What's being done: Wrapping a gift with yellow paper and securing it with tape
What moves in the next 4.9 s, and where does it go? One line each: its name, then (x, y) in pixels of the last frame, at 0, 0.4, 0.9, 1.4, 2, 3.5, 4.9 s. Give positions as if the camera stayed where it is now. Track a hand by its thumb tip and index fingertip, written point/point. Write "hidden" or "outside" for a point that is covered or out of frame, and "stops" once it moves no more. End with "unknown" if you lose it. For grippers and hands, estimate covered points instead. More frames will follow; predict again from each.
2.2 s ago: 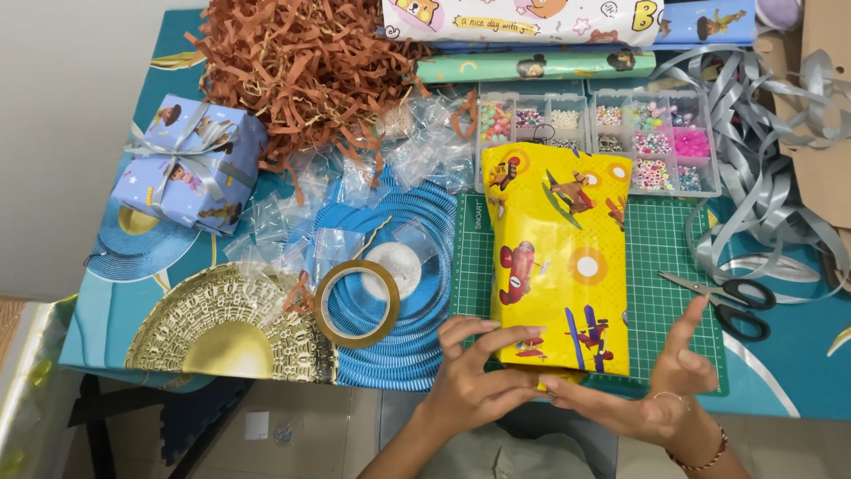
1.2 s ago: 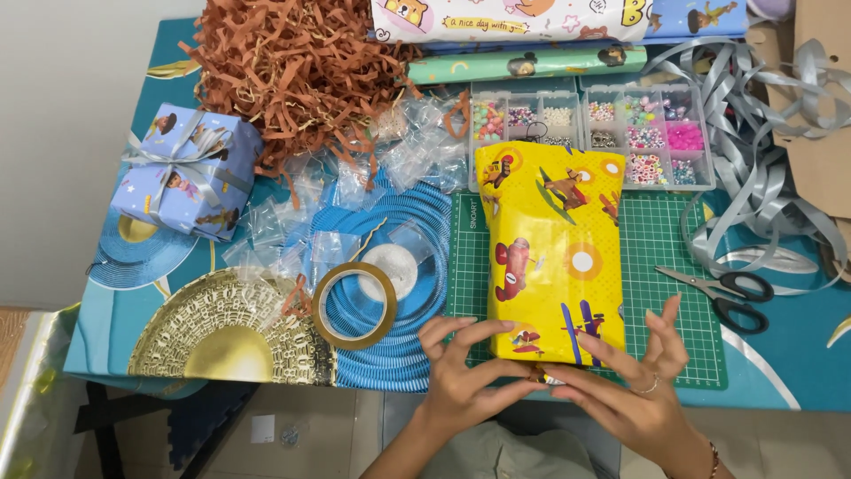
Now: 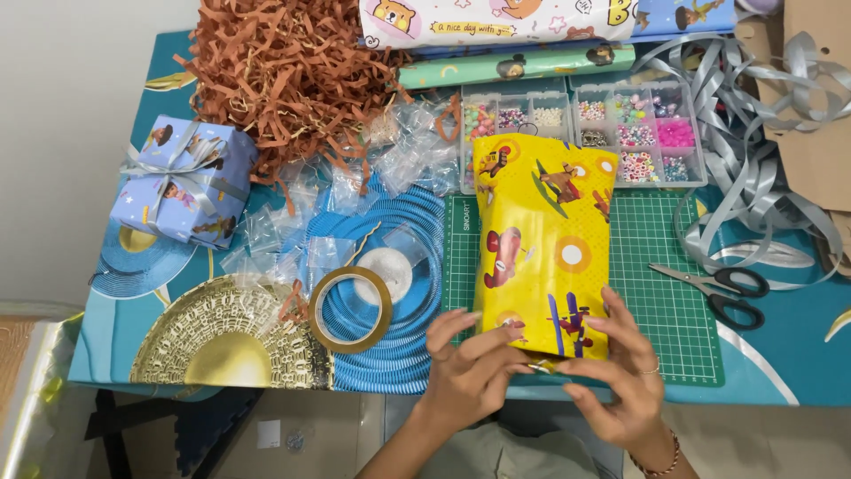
left hand: (525, 358)/(525, 357) (534, 381)/(514, 348) (513, 374)/(519, 368) (507, 368)/(523, 374) (522, 377)/(521, 373) (514, 362)/(521, 368) (530, 359)/(512, 342)
right hand: (569, 382)/(564, 365) (549, 376)/(560, 358) (544, 379)/(546, 368) (543, 380)/(542, 378) (546, 380)/(544, 375) (538, 382)/(539, 370) (547, 367)/(605, 369)

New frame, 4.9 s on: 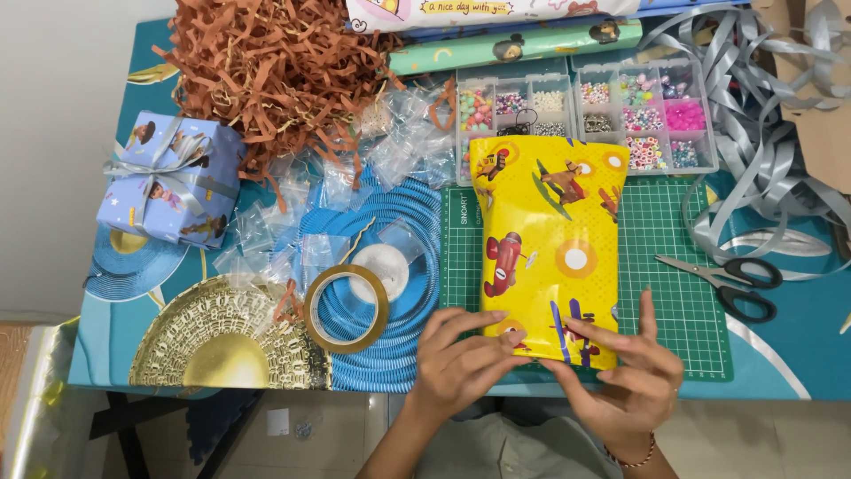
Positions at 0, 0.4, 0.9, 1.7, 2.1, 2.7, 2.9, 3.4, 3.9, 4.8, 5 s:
gift in yellow airplane paper: (549, 250) (552, 233) (546, 225) (565, 214) (530, 239) stops
roll of clear yellowish tape: (346, 307) (346, 307) (346, 307) (346, 307) (346, 307) (346, 307) (346, 307) (337, 304) (482, 360) (535, 396) (545, 397)
black-handled scissors: (722, 279) (722, 279) (722, 279) (722, 279) (722, 279) (724, 282) (731, 288) (723, 296) (807, 348) (796, 362) outside
thin tan paper strand: (358, 238) (358, 238) (358, 238) (358, 238) (358, 238) (358, 238) (358, 238) (354, 242) (445, 308) (651, 307) (648, 236)
left hand: (530, 358)/(509, 343) (532, 334)/(507, 315) (547, 340)/(519, 296) (552, 337)/(543, 312) (514, 359)/(519, 347) (511, 368)/(504, 341) (489, 401)/(463, 348) (370, 331)/(362, 317) (464, 392)/(484, 384) (486, 367)/(500, 381) (484, 378)/(494, 394)
right hand: (547, 366)/(607, 371) (591, 373)/(663, 299) (587, 316)/(651, 254) (562, 340)/(668, 292) (606, 371)/(631, 318) (759, 313)/(777, 296) (762, 316)/(773, 295) (770, 310)/(761, 288) (769, 342)/(813, 334) (685, 347)/(699, 337) (818, 233)/(813, 193)

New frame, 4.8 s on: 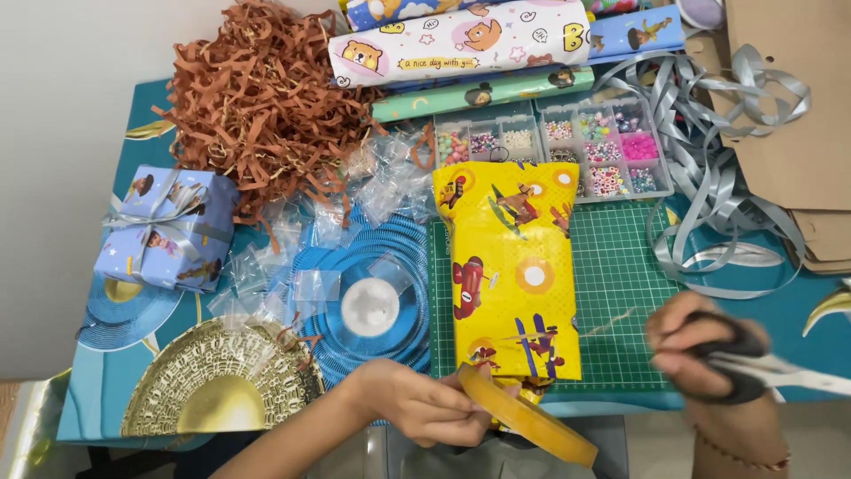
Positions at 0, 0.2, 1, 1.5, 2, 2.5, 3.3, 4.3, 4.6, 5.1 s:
roll of clear yellowish tape: (527, 415) (537, 415) (597, 389) (576, 374) (582, 354) (584, 331) (564, 336) (563, 333) (555, 339) (563, 351)
black-handled scissors: (755, 366) (816, 284) (702, 427) (667, 440) (653, 440) (635, 430) (621, 433) (618, 426) (624, 430) (647, 432)
thin tan paper strand: (610, 322) (602, 266) stops
left hand: (479, 391)/(493, 404) (478, 401)/(489, 418) (530, 455)/(532, 437) (567, 412)/(500, 405) (549, 385)/(519, 373) (534, 370)/(511, 359) (509, 349)/(495, 362) (506, 339)/(500, 343) (499, 345)/(495, 354) (488, 349)/(486, 356)
right hand: (661, 359)/(671, 349) (763, 248)/(757, 212) (657, 414)/(634, 394) (624, 417)/(604, 404) (607, 398)/(595, 388) (606, 370)/(587, 365) (585, 376)/(570, 368) (588, 368)/(573, 360) (597, 385)/(577, 365) (602, 384)/(591, 370)

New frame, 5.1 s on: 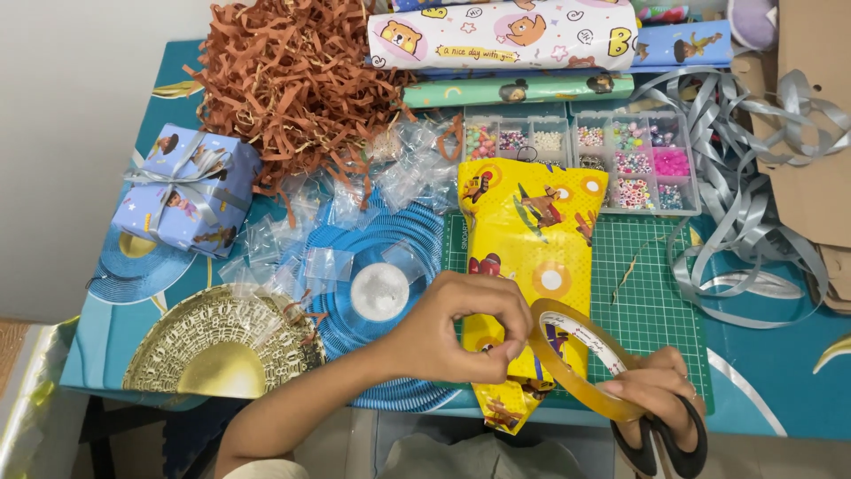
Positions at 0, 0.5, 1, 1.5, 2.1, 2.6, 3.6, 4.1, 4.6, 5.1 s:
roll of clear yellowish tape: (588, 359) (589, 355) (595, 354) (529, 321) (455, 322) (443, 301) (366, 261) (333, 236) stops
black-handled scissors: (661, 450) (656, 449) (666, 445) (701, 385) (559, 326) (520, 315) (418, 246) (405, 227) (476, 228) (714, 335)
cut piece of clear tape: hidden hidden hidden hidden hidden hidden hidden (356, 213) (372, 202) (546, 451)
left hand: (508, 348)/(507, 354) (523, 336)/(525, 344) (564, 326)/(557, 319) (519, 304)/(480, 300) (454, 307)/(437, 313) (433, 306)/(394, 331) (360, 243)/(334, 248) (352, 217)/(341, 217) (370, 212)/(349, 224) (553, 457)/(467, 411)
right hand: (613, 396)/(604, 382) (610, 389)/(602, 376) (610, 386)/(615, 357) (618, 374)/(625, 341) (543, 374)/(624, 337) (527, 361)/(590, 325) (419, 274)/(487, 247) (399, 262)/(472, 237) (491, 226)/(508, 233) (731, 310)/(743, 331)

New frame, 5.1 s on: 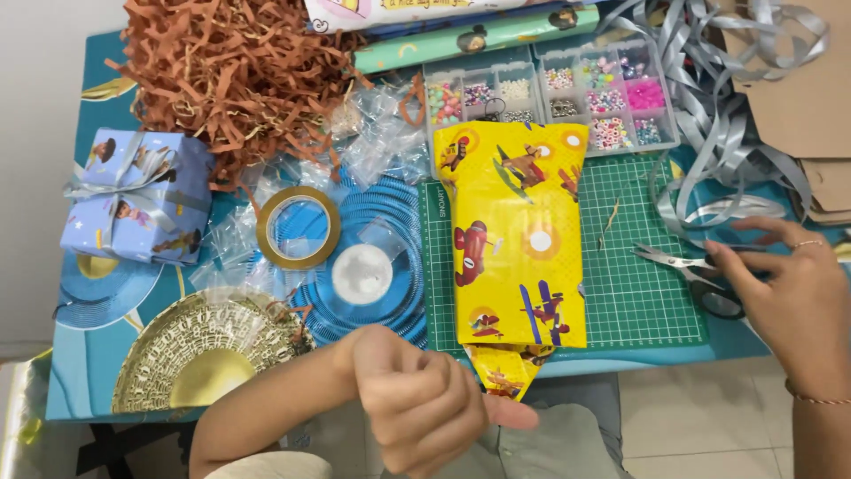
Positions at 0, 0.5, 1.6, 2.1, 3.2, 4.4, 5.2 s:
cut piece of clear tape: (537, 419) (552, 402) (575, 362) (552, 395) (533, 370) (533, 345) (533, 342)
left hand: (544, 425)/(453, 391) (552, 416)/(476, 387) (503, 413)/(491, 381) (503, 383)/(517, 367) (519, 338)/(517, 311) (522, 335)/(520, 304) (521, 330)/(518, 302)
right hand: (711, 245)/(725, 264) (566, 398)/(551, 385) (589, 360)/(587, 359) (563, 388)/(560, 388) (552, 371)/(555, 366) (551, 342)/(559, 341) (543, 337)/(556, 343)

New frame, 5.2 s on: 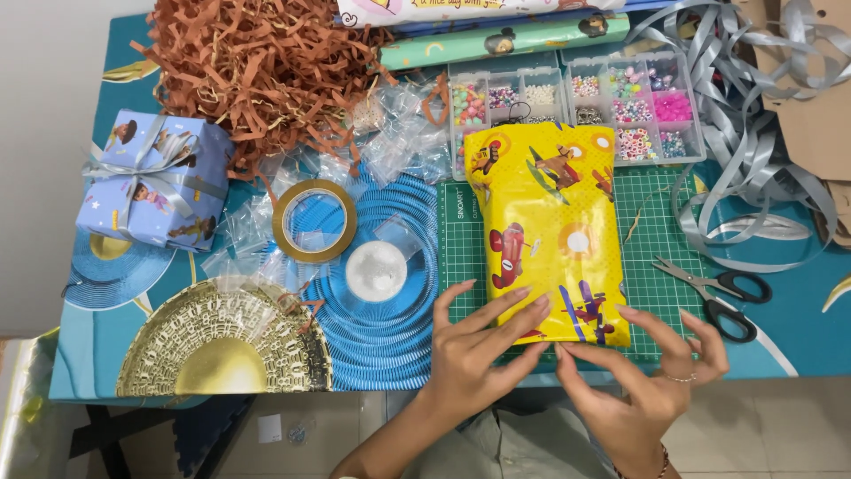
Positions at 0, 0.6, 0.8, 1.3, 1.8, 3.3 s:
left hand: (543, 336)/(544, 307) (538, 334)/(537, 306) (538, 334)/(538, 307) (538, 335)/(540, 307) (550, 363)/(535, 309) (516, 380)/(519, 285)
right hand: (563, 344)/(577, 350) (582, 338)/(639, 347) (567, 340)/(626, 336) (589, 315)/(612, 325) (589, 349)/(628, 307) (601, 360)/(597, 308)

